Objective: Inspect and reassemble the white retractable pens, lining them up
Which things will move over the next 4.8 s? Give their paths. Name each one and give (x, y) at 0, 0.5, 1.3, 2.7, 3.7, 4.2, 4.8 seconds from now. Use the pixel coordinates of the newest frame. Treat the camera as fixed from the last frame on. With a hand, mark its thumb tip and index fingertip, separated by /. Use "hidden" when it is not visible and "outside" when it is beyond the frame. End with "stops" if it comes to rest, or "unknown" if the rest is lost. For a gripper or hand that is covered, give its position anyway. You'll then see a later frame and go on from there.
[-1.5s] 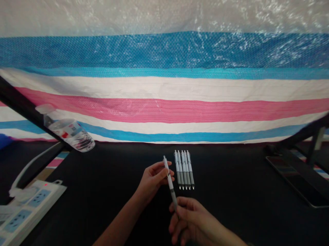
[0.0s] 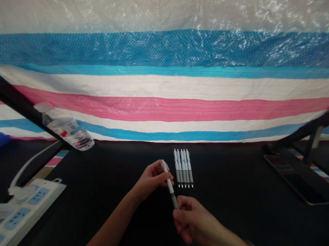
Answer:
white retractable pen with gray grip: (171, 187) (169, 184) (168, 181) (169, 182) (165, 176) (174, 175) (173, 171)
left hand: (171, 174)/(168, 172) (167, 170)/(166, 168) (167, 169)/(167, 166) (168, 167)/(164, 157) (166, 164)/(161, 152) (171, 178)/(179, 172) (169, 177)/(179, 169)
right hand: (172, 213)/(178, 212) (177, 195)/(169, 205) (176, 198)/(174, 211) (178, 191)/(171, 202) (181, 195)/(176, 196) (182, 189)/(174, 183) (180, 190)/(177, 192)

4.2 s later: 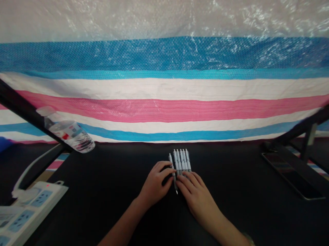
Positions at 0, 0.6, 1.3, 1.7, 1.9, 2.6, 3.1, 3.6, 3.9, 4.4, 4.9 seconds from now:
white retractable pen with gray grip: (180, 166) (181, 167) (179, 175) (169, 178) (170, 180) (172, 184) stops
left hand: (171, 177)/(178, 171) (169, 177)/(178, 168) (167, 164)/(165, 157) (165, 163)/(160, 157) (167, 164)/(164, 153) (172, 169)/(172, 168) (170, 167)/(171, 165) stops
right hand: (182, 188)/(174, 182) (181, 189)/(178, 190) (193, 199)/(189, 193) (185, 202)/(180, 187) (179, 192)/(165, 199) (176, 198)/(177, 214) (177, 193)/(171, 205) (176, 200)/(171, 204) (176, 198)/(172, 205) (176, 200)/(173, 204) (175, 201)/(171, 206)

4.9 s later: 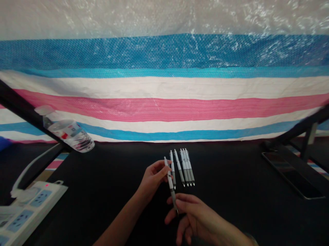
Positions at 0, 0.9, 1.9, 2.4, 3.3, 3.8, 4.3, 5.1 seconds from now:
white retractable pen with gray grip: (171, 185) (164, 176) (170, 186) (170, 185) (171, 183) (171, 182) (172, 179) (169, 180)
left hand: (171, 167)/(172, 163) (158, 157)/(158, 154) (167, 168)/(166, 167) (167, 166)/(165, 165) (166, 166)/(165, 164) (166, 166)/(166, 164) (167, 165)/(169, 160) (169, 168)/(165, 156)
right hand: (176, 200)/(171, 205) (171, 221)/(176, 214) (177, 198)/(170, 208) (174, 202)/(177, 207) (174, 198)/(177, 207) (180, 191)/(175, 210) (177, 192)/(175, 207) (177, 190)/(173, 198)

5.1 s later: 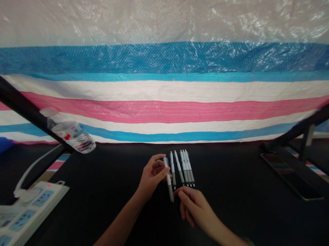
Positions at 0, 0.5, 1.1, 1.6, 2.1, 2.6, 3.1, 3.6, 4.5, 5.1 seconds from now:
white retractable pen with gray grip: (169, 180) (169, 179) (167, 180) (167, 169) (170, 171) stops
white retractable pen with gray grip: (179, 169) (179, 169) (179, 169) (179, 169) (180, 169) (182, 177) (204, 215) (182, 218) (180, 212) (179, 211)
left hand: (170, 169)/(165, 157) (169, 167)/(163, 155) (167, 166)/(162, 155) (169, 160)/(166, 148) (169, 164)/(170, 156) (169, 201)/(174, 187) (166, 212)/(167, 189) (171, 213)/(170, 212) (163, 206)/(162, 209) (162, 206)/(161, 208)
right hand: (178, 190)/(173, 199) (178, 190)/(174, 198) (182, 186)/(177, 192) (183, 190)/(175, 183) (180, 189)/(177, 187) (179, 197)/(179, 196) (216, 202)/(218, 202) (201, 203)/(195, 203) (202, 204)/(201, 225) (198, 207)/(198, 217)

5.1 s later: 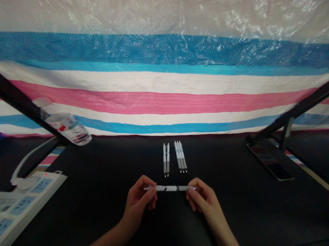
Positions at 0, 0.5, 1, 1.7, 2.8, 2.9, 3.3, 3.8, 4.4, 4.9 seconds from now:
white retractable pen with gray grip: (170, 188) (171, 187) (168, 182) (170, 189) (168, 187) (169, 187) (163, 184) (160, 189) stops
left hand: (155, 186)/(155, 189) (154, 185)/(153, 188) (148, 180)/(148, 184) (155, 185)/(153, 188) (156, 183)/(154, 186) (157, 184)/(156, 186) (162, 182)/(163, 181) (162, 180)/(158, 164) (162, 178)/(155, 162) (160, 177)/(153, 163)
right hand: (188, 186)/(188, 195) (190, 185)/(188, 190) (201, 182)/(199, 182) (189, 189)/(183, 194) (187, 189)/(184, 196) (188, 188)/(184, 193) (176, 197)/(175, 203) stops

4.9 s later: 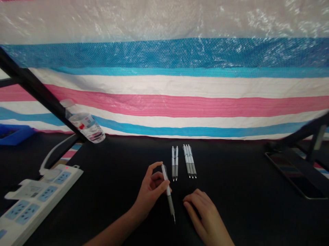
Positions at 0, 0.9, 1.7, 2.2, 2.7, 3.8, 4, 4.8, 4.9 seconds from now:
white retractable pen with gray grip: (168, 191) (170, 162) stops
white retractable pen with gray grip: (187, 161) (187, 161) (188, 162) (186, 164) (189, 164) (173, 182) stops
left hand: (170, 181)/(162, 165) (167, 162)/(169, 155) (163, 172)/(167, 169) (163, 171)/(166, 169) (164, 171)/(167, 169) (164, 167)/(164, 162) (166, 168)/(166, 166) (163, 163)/(162, 166) (163, 163)/(162, 166)
right hand: (186, 203)/(183, 209) (189, 201)/(182, 201) (186, 178)/(184, 177) (188, 188)/(182, 179) (187, 182)/(187, 183) (181, 193)/(172, 200) (176, 197)/(175, 207) (179, 196)/(180, 196) (179, 195)/(179, 199)

